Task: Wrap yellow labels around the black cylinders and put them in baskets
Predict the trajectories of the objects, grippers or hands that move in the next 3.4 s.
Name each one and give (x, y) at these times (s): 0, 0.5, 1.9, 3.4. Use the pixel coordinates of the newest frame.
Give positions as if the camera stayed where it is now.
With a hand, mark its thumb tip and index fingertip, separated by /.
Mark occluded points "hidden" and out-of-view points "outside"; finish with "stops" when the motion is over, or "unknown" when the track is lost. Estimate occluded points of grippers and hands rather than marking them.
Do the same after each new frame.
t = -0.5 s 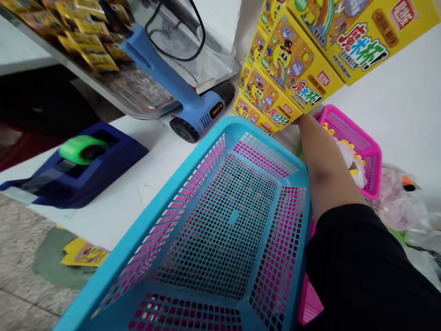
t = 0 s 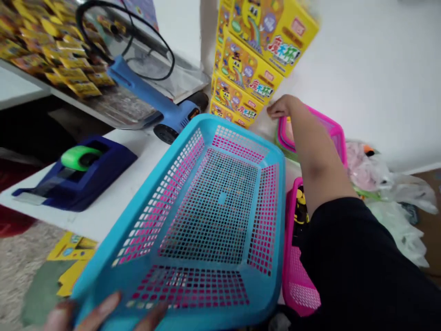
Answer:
pink basket of black cylinders: (300, 246) (300, 246) (319, 244) (312, 232)
right hand: (262, 103)/(264, 105) (340, 136)/(361, 99) (328, 318)/(335, 301) (329, 287)/(329, 282)

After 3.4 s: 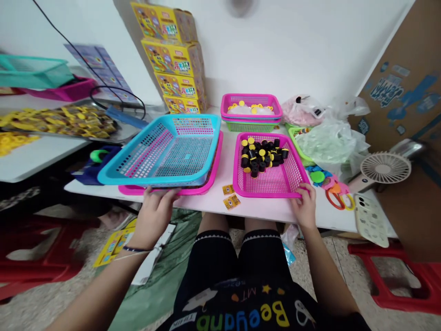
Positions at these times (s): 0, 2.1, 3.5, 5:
pink basket of black cylinders: (269, 165) (260, 157) (267, 153) (267, 153)
black cylinder with yellow cap: hidden hidden (254, 138) (295, 105)
yellow label sleeve: (232, 201) hidden (241, 206) (272, 118)
right hand: (292, 195)/(292, 192) (276, 185)/(278, 182) (250, 135)/(247, 130) (300, 104)/(299, 98)

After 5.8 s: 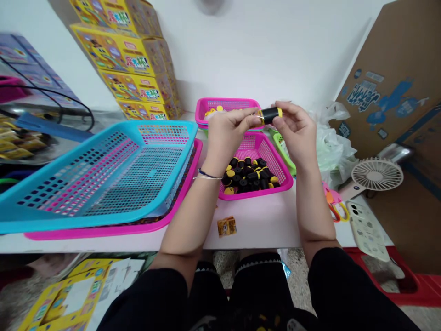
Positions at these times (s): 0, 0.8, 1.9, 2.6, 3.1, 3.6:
black cylinder with yellow cap: (271, 115) (262, 118) (257, 127) (252, 131) (249, 134) (254, 139)
yellow label sleeve: (258, 117) (253, 119) (254, 133) hidden hidden hidden
left hand: (257, 115)/(260, 112) (266, 123)/(257, 99) (268, 133)/(257, 96) (267, 134)/(249, 89) (270, 143)/(251, 84) (276, 151)/(266, 85)
right hand: (273, 119)/(272, 104) (267, 123)/(262, 115) (256, 144)/(256, 116) (244, 148)/(247, 130) (245, 148)/(244, 133) (247, 152)/(243, 137)

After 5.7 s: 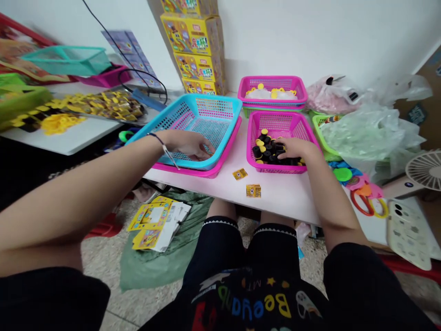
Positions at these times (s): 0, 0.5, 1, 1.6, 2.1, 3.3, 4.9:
black cylinder with yellow cap: hidden hidden (280, 152) (290, 134) (284, 124) (280, 130) (270, 139)
yellow label sleeve: (254, 190) (254, 191) (252, 196) (276, 136) (269, 138) (273, 131) (270, 143)
right hand: (279, 158)/(272, 144) (278, 160)/(276, 151) (277, 160)/(276, 150) (285, 140)/(288, 129) (291, 119)/(287, 120) (285, 125)/(286, 123) (272, 143)/(268, 139)

